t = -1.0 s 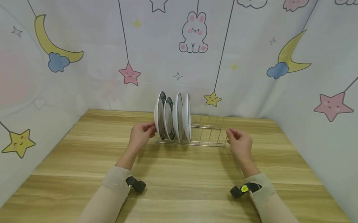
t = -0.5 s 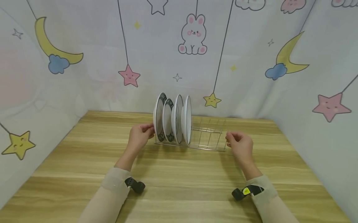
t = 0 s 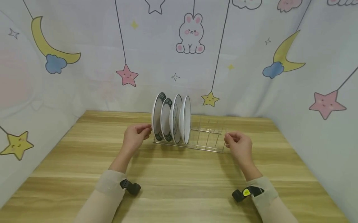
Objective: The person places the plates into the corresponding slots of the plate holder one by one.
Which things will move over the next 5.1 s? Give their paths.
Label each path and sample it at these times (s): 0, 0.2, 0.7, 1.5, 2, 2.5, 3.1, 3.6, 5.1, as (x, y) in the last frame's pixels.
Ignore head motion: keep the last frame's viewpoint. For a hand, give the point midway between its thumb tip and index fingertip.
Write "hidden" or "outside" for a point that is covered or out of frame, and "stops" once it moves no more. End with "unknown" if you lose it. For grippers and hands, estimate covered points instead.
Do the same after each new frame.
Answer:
wire plate rack with four plates: (188, 133) (188, 134) (187, 134) (183, 134) (181, 135) (178, 135) (174, 135) (171, 134) (170, 134)
left hand: (148, 127) (147, 129) (146, 135) (155, 145) (167, 148) (178, 147) (183, 143) (182, 140) (180, 141)
right hand: (221, 134) (221, 135) (219, 137) (215, 139) (212, 140) (208, 141) (203, 145) (197, 148) (211, 134)

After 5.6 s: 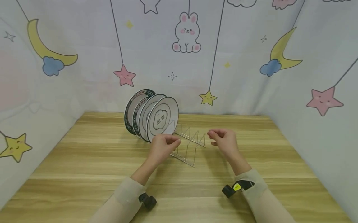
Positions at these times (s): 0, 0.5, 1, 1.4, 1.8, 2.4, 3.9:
wire plate rack with four plates: (167, 133) (167, 133) (168, 133) (169, 133) (172, 133) (175, 134) (183, 136)
right hand: (205, 131) (200, 133) (201, 136) (200, 140) (199, 144) (198, 150) (193, 159)

